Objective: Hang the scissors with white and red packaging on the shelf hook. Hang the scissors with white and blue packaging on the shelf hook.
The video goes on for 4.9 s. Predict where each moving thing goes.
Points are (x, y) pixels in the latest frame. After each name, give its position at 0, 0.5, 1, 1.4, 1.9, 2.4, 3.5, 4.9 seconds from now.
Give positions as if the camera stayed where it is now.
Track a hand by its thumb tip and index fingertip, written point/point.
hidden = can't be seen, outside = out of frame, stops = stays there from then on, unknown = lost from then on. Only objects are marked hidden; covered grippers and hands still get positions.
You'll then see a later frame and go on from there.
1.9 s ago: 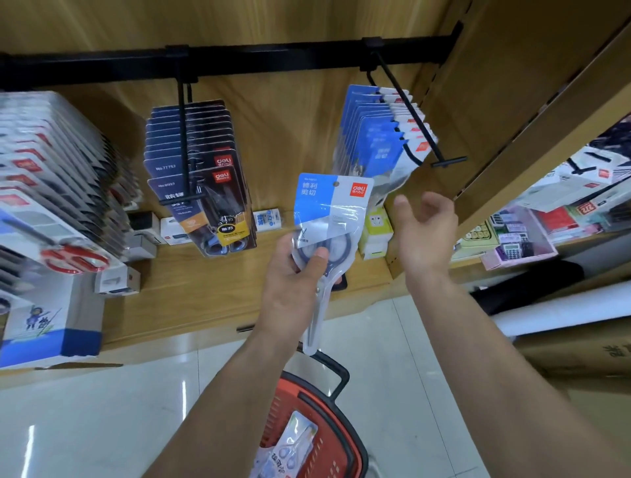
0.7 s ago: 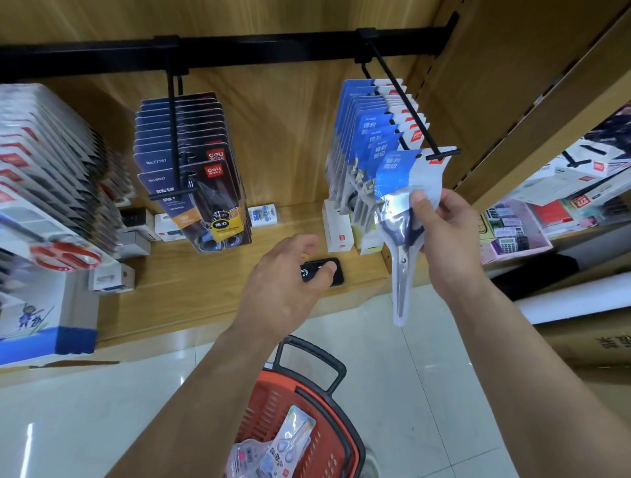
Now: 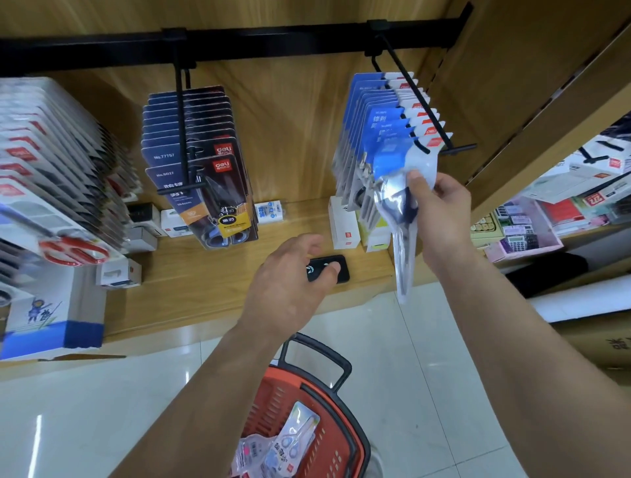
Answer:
blue and white scissors pack: (402, 202) (386, 166) stops
light blue children's scissors pack: (292, 439) (292, 439) (292, 439) (292, 439) (298, 436) (277, 454) (288, 428) (280, 434)
blue and white scissors pack with pink sticker: (251, 455) (251, 455) (251, 455) (251, 455) (251, 455) (242, 457) (259, 414) (250, 427)
blue and white scissors pack: hidden outside outside outside outside outside (254, 436) (247, 455)
left hand: (333, 259)/(323, 233) (286, 358)/(277, 335) outside outside outside (242, 472)/(234, 471) outside outside
right hand: (410, 171)/(404, 178) (346, 308)/(357, 306) (271, 467)/(280, 447) (257, 463)/(253, 441) (285, 455)/(279, 440) (268, 465)/(266, 432) (281, 438)/(272, 424) (275, 447)/(268, 437)

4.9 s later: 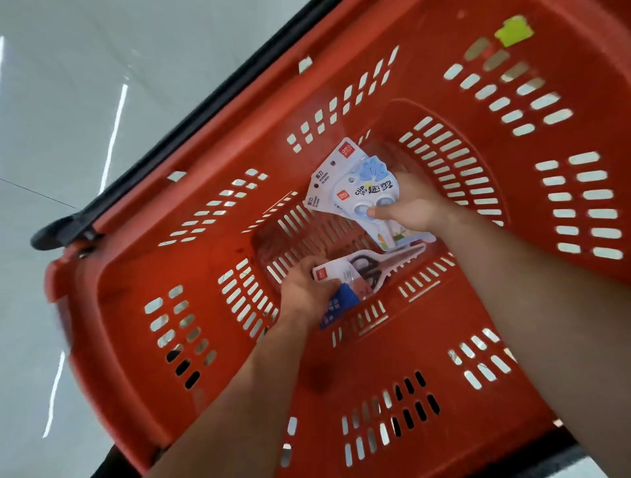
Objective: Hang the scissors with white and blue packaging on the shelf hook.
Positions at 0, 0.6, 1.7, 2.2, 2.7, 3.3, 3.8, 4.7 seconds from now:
light blue children's scissors pack: (380, 205) (385, 227) hidden hidden hidden hidden hidden hidden
blue and white scissors pack with pink sticker: (345, 166) (322, 166) hidden hidden hidden hidden hidden hidden
blue and white scissors pack: (325, 195) (280, 213) hidden hidden hidden hidden hidden hidden
blue and white scissors pack: (360, 274) (252, 362) hidden hidden hidden hidden hidden hidden
left hand: (337, 275)/(326, 261) (258, 333)/(250, 335) unknown
right hand: (369, 215)/(366, 196) (350, 247)/(361, 197) unknown

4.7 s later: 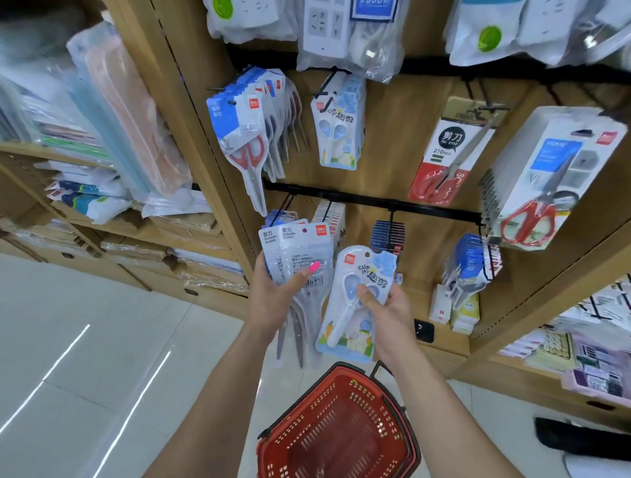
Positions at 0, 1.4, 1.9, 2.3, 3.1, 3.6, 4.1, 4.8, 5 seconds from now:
light blue children's scissors pack: (355, 302) (346, 151) (336, 140) (336, 140) (336, 140) (336, 140) hidden hidden hidden
blue and white scissors pack with pink sticker: (308, 276) (241, 168) (280, 193) (315, 222) (402, 262) (484, 313) (477, 300) stops
blue and white scissors pack: (278, 258) (224, 162) (261, 185) (291, 211) (351, 258) (422, 304) (423, 301) (421, 306) (419, 306)
left hand: (313, 268)/(288, 246) (259, 175)/(247, 164) (295, 199)/(286, 185) (307, 217)/(302, 203) (354, 247)/(346, 231) (421, 297)/(416, 287) (422, 293)/(416, 284) (421, 300)/(416, 290) (419, 300)/(414, 291)
right hand: (356, 289)/(362, 278) (332, 126)/(336, 138) (292, 216)/(303, 203) (321, 238)/(333, 231) (408, 259)/(398, 266) (479, 321)/(484, 319) (476, 302)/(480, 304) stops

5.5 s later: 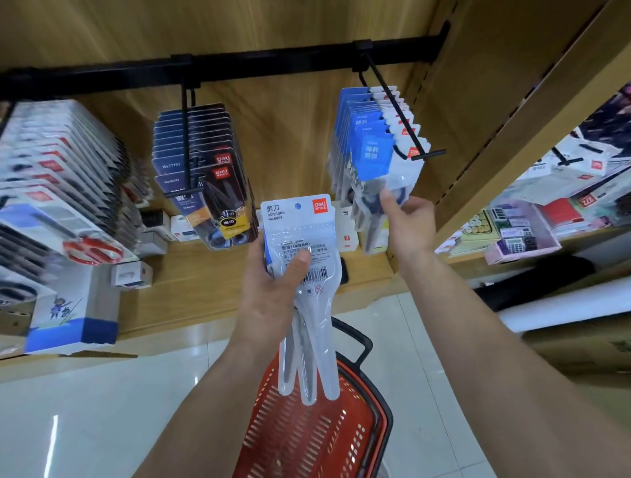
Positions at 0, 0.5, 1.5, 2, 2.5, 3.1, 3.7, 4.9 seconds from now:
blue and white scissors pack: (305, 268) (316, 271) (368, 259) (406, 212) (396, 201) (386, 189) (386, 189) hidden
blue and white scissors pack: hidden (278, 252) (332, 274) (318, 260) (316, 260) (331, 259) (392, 233) (382, 193)
blue and white scissors pack: hidden hidden hidden hidden hidden (293, 234) (322, 250) (323, 248)
left hand: (305, 251)/(290, 229) (318, 256)/(306, 240) (331, 255)/(319, 238) (319, 239)/(309, 225) (317, 239)/(306, 226) (328, 244)/(312, 229) (327, 250)/(322, 232) (328, 248)/(322, 227)
right hand: (383, 189)/(393, 203) (323, 283)/(333, 269) (380, 248)/(358, 237) (393, 217)/(411, 214) (388, 202)/(404, 203) (333, 264)/(336, 258) (401, 239)/(407, 234) (395, 193)/(402, 196)

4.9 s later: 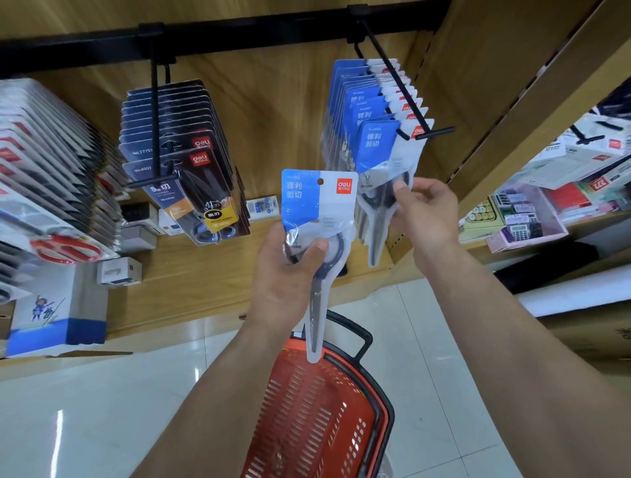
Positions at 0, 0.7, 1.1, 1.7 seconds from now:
blue and white scissors pack: (383, 179) (377, 131) (377, 131) hidden
blue and white scissors pack: (317, 241) (393, 204) (399, 199) (388, 188)
left hand: (323, 241)/(316, 218) (340, 227)/(333, 203) (328, 236)/(316, 212) (351, 237)/(349, 196)
right hand: (396, 179)/(404, 183) (410, 194)/(401, 201) (416, 182)/(405, 188) (405, 166)/(393, 182)

